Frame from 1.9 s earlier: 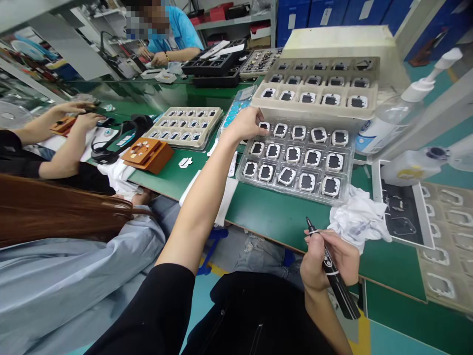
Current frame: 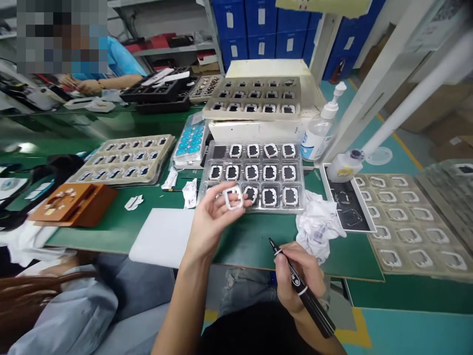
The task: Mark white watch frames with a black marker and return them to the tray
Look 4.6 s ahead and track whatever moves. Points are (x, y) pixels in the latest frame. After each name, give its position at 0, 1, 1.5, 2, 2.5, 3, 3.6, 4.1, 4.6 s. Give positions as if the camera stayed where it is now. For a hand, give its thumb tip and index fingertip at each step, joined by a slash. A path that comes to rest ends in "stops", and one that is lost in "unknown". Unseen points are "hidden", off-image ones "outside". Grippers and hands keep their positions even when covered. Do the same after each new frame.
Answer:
black marker: (302, 289) (292, 269) (291, 268) (291, 268) (289, 270) (288, 270) (289, 271) (292, 269) (291, 266)
white watch frame: (233, 198) (254, 236) stops
left hand: (246, 206)/(235, 187) (262, 243)/(260, 228) (261, 242)/(261, 229) (260, 242)/(261, 229) (259, 242)/(262, 230) (259, 244)/(260, 231) (259, 245)/(261, 231) (267, 254)/(259, 230) (263, 248)/(260, 231)
right hand: (279, 255)/(282, 256) (264, 241)/(268, 246) stops

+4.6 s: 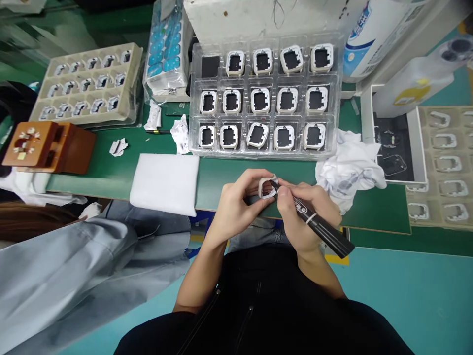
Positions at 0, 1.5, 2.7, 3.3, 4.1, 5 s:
black marker: (313, 220) (318, 232) (309, 226) (312, 231) stops
white watch frame: (268, 187) (268, 187) (266, 185) (266, 185) (215, 62) (212, 62)
left hand: (276, 198)/(273, 180) (279, 204)/(274, 176) (273, 198)/(273, 174) (272, 195)/(273, 175) (211, 72)/(211, 36) (243, 72)/(233, 46)
right hand: (280, 187)/(284, 195) (279, 201)/(286, 204) (274, 192)/(280, 198) (279, 197)/(284, 201) (289, 196)/(294, 202) (289, 195)/(294, 203)

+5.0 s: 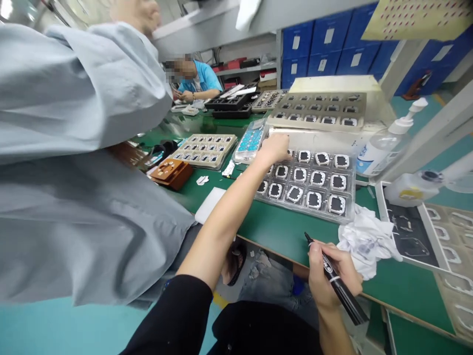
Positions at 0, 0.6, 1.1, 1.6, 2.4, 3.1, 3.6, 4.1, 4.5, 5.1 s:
black marker: (335, 280) (340, 284) (337, 274) (336, 271) stops
white watch frame: (289, 155) (292, 181) (301, 232) (302, 234) stops
left hand: (289, 160)/(286, 148) (300, 190)/(294, 170) (305, 243)/(307, 225) (303, 241)/(308, 227) (303, 242)/(307, 230) (305, 244)/(306, 231) stops

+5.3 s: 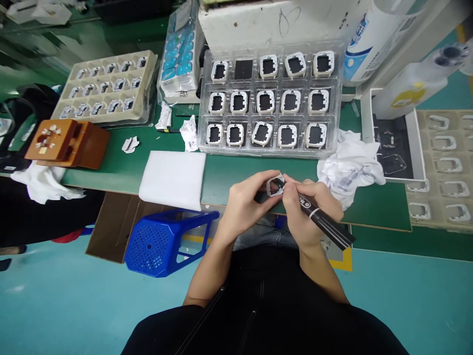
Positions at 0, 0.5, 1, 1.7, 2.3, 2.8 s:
black marker: (315, 213) (318, 216) (322, 229) (321, 226) (320, 225) (324, 227)
white watch frame: (275, 185) (275, 185) (275, 185) (276, 185) (272, 187) (243, 72)
left hand: (281, 194)/(280, 175) (284, 196)/(280, 175) (285, 201)/(282, 173) (284, 198)/(281, 173) (278, 194)/(281, 174) (264, 73)/(243, 57)
right hand: (286, 183)/(289, 193) (286, 186)/(289, 195) (287, 198)/(292, 203) (286, 194)/(291, 199) (299, 196)/(302, 203) (308, 195)/(304, 203)

